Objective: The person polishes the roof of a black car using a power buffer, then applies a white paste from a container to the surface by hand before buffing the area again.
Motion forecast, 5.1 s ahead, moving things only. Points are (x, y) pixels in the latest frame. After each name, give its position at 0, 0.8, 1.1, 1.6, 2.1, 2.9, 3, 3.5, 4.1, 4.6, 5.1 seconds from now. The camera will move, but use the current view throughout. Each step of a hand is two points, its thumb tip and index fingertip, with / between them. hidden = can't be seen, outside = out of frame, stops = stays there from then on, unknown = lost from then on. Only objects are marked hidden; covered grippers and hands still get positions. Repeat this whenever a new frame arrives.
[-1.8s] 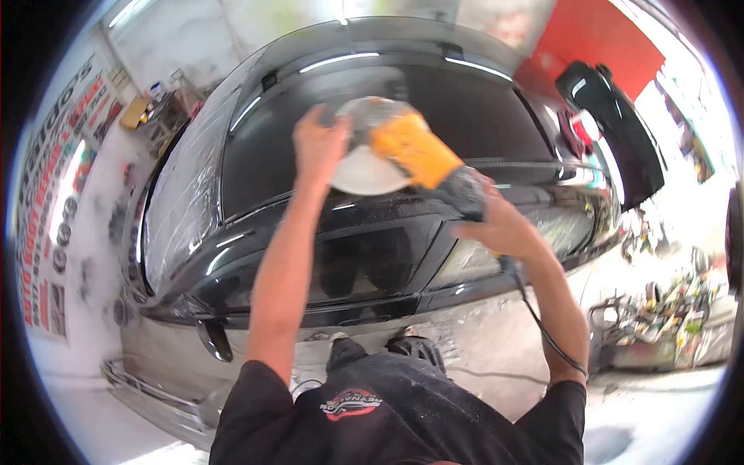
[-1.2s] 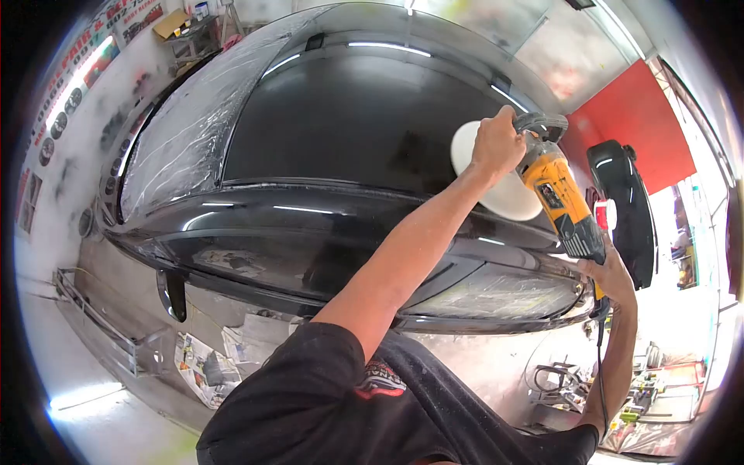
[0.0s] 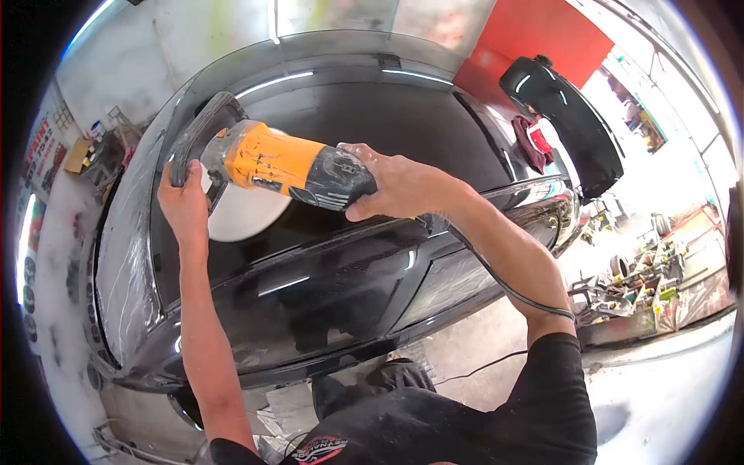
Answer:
orange power buffer with white pad: (270, 163) (511, 150) (482, 133) (466, 105) (484, 105) (481, 109) (483, 109) (485, 111) (488, 108) (489, 104) (494, 103)
red and white paste tub: (541, 136) (541, 136) (541, 136) (541, 136) (541, 136) (538, 135) (540, 143) (540, 140) (577, 148) (584, 186) (577, 235)
left hand: (196, 158)/(190, 158) (487, 120)/(477, 116) (451, 98)/(440, 96) (435, 66)/(422, 58) (458, 59)/(454, 62) (449, 62)/(444, 63) (447, 63)/(441, 62) (454, 63)/(443, 64) (462, 64)/(455, 65) (465, 64)/(458, 62) (475, 60)/(466, 60)
right hand: (357, 218)/(352, 151) (564, 210)/(561, 177) (541, 191)/(541, 155) (517, 153)/(515, 121) (522, 147)/(530, 120) (537, 136)/(545, 134) (538, 143)/(542, 136) (537, 143)/(546, 139) (564, 146)/(572, 150) (572, 180)/(580, 186) (566, 239)/(571, 235)

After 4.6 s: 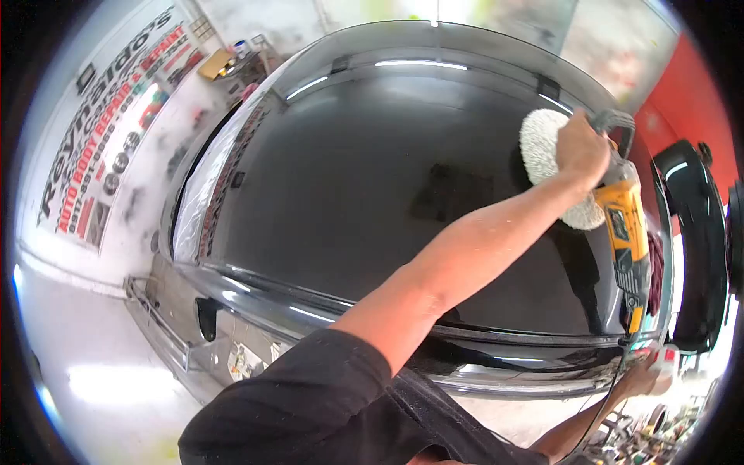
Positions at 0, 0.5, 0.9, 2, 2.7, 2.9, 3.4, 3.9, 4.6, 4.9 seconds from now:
red and white paste tub: (664, 366) (613, 417) (574, 420) (515, 359) (318, 350) (311, 342) (282, 353) (269, 347) (228, 297) (226, 321)
left hand: (600, 134)/(592, 126) (614, 134)/(602, 128) (619, 143)/(606, 137) (436, 360)/(490, 282) (267, 328)/(323, 311) (267, 317)/(309, 324) (244, 335)/(283, 328) (237, 352)/(261, 302) (189, 303)/(212, 279) (190, 328)/(210, 305)
right hand: (657, 350)/(661, 361) (600, 412)/(610, 409) (549, 427)/(562, 424) (470, 414)/(486, 392) (324, 389)/(298, 363) (315, 372)/(294, 344) (302, 379)/(285, 354) (267, 398)/(267, 364) (365, 155)/(384, 171) (306, 147)/(337, 138)

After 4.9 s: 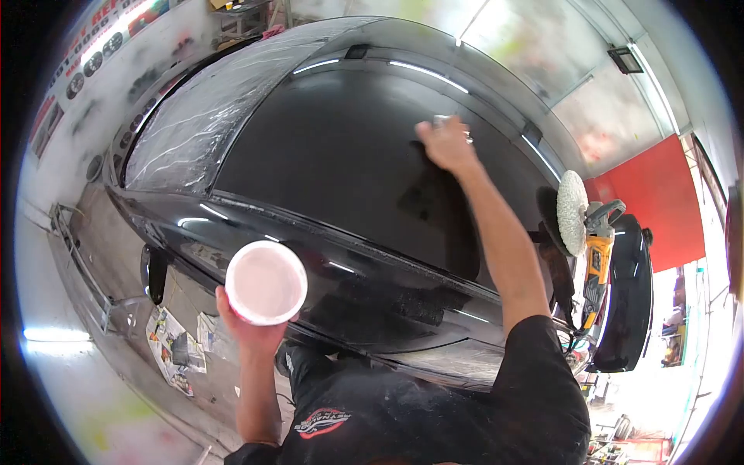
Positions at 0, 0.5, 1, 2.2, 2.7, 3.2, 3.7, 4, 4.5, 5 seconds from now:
red and white paste tub: (266, 284) (278, 242) (318, 232) (238, 262) (201, 264) (244, 231) (200, 266) (232, 247) (291, 251) (392, 235)
left hand: (213, 289)/(248, 259) (224, 227)/(266, 200) (260, 212)/(316, 197) (185, 277)/(209, 242) (182, 277)/(172, 244) (201, 238)/(230, 199) (159, 281)/(187, 242) (173, 253)/(204, 223) (247, 231)/(287, 201) (336, 206)/(383, 190)
right hand: (423, 125)/(440, 130) (412, 152)/(415, 147) (366, 259)/(334, 233) (420, 121)/(424, 124) (463, 164)/(465, 163) (455, 154)/(470, 144) (378, 103)/(390, 107) (390, 179)/(403, 156) (496, 256)/(530, 242) (438, 266)/(418, 231)

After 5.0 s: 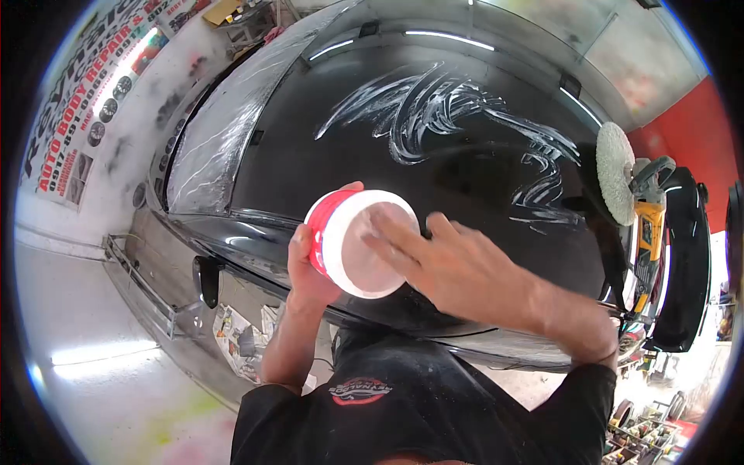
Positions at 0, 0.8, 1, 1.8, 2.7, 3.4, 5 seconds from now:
orange power buffer with white pad: (646, 221) (646, 221) (646, 221) (646, 221) (646, 221) (646, 221) (603, 389)
red and white paste tub: (360, 242) (229, 275) (209, 291) (403, 170) (666, 263) stops
left hand: (290, 226)/(355, 190) (190, 299)/(203, 265) (179, 316)/(185, 281) (366, 147)/(399, 141) (719, 317)/(722, 265) (703, 213)/(691, 170) (624, 439)/(625, 419)
right hand: (415, 270)/(384, 235) (354, 39)/(373, 31) (322, 73)/(346, 66) (515, 277)/(532, 207) (663, 272)/(667, 267) (673, 263)/(677, 255) (567, 343)/(577, 327)

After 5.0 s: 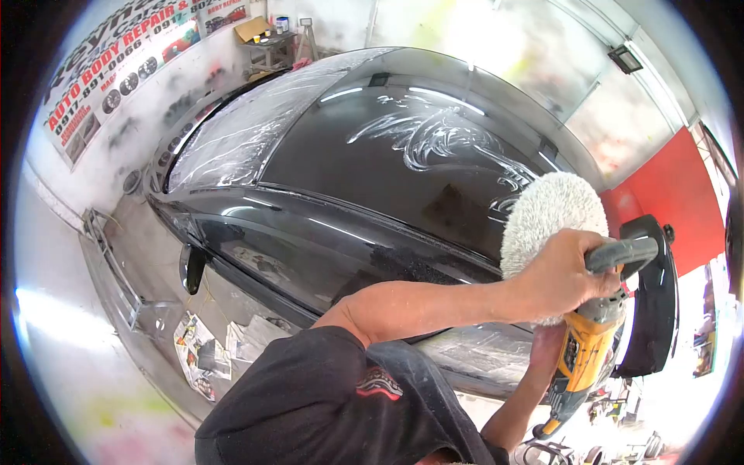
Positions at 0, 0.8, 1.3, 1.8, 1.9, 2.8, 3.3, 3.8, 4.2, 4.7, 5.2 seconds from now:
orange power buffer with white pad: (585, 320) (677, 257) (590, 229) (523, 249) (535, 260) (617, 278) (615, 227) (599, 192) (605, 213) (619, 243) (554, 137)
left hand: (615, 285)/(607, 277) (696, 106)/(678, 110) (553, 119)/(526, 129) (502, 173)/(502, 162) (526, 196)/(526, 186) (626, 225)/(617, 215) (610, 178)/(599, 172) (588, 146)/(577, 142) (599, 163)/(588, 158) (614, 189)/(604, 182) (529, 97)/(516, 96)
right hand: (544, 318)/(550, 309) outside (615, 403)/(675, 350) (537, 369)/(578, 308) (543, 368)/(579, 313) (620, 326)/(630, 309) (621, 255)/(632, 246) (608, 219)/(617, 209) (616, 247)/(624, 234) (627, 277)/(639, 265) (578, 174)/(585, 152)

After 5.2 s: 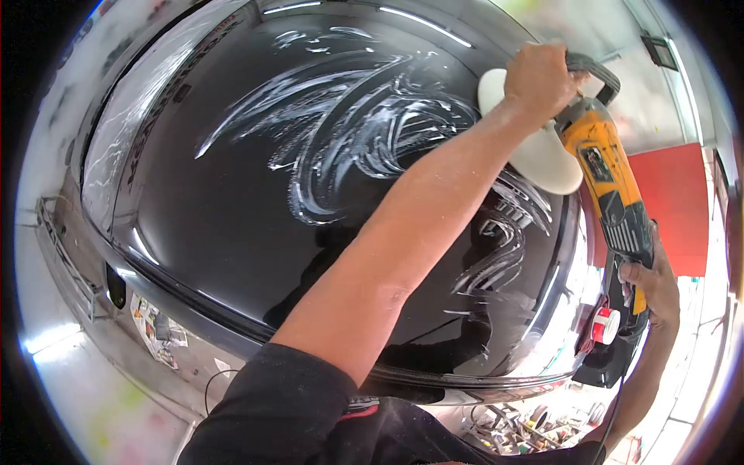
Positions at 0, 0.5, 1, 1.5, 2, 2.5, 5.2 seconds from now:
orange power buffer with white pad: (595, 153) (503, 50) (609, 191) (611, 188) outside hidden outside
left hand: (586, 80)/(559, 65) outside (612, 122)/(587, 103) (618, 125)/(595, 107) outside unknown
right hand: (621, 272)/(640, 218) (587, 188)/(590, 123) (622, 302)/(639, 251) (623, 295)/(639, 251) (530, 79)/(542, 31) unknown

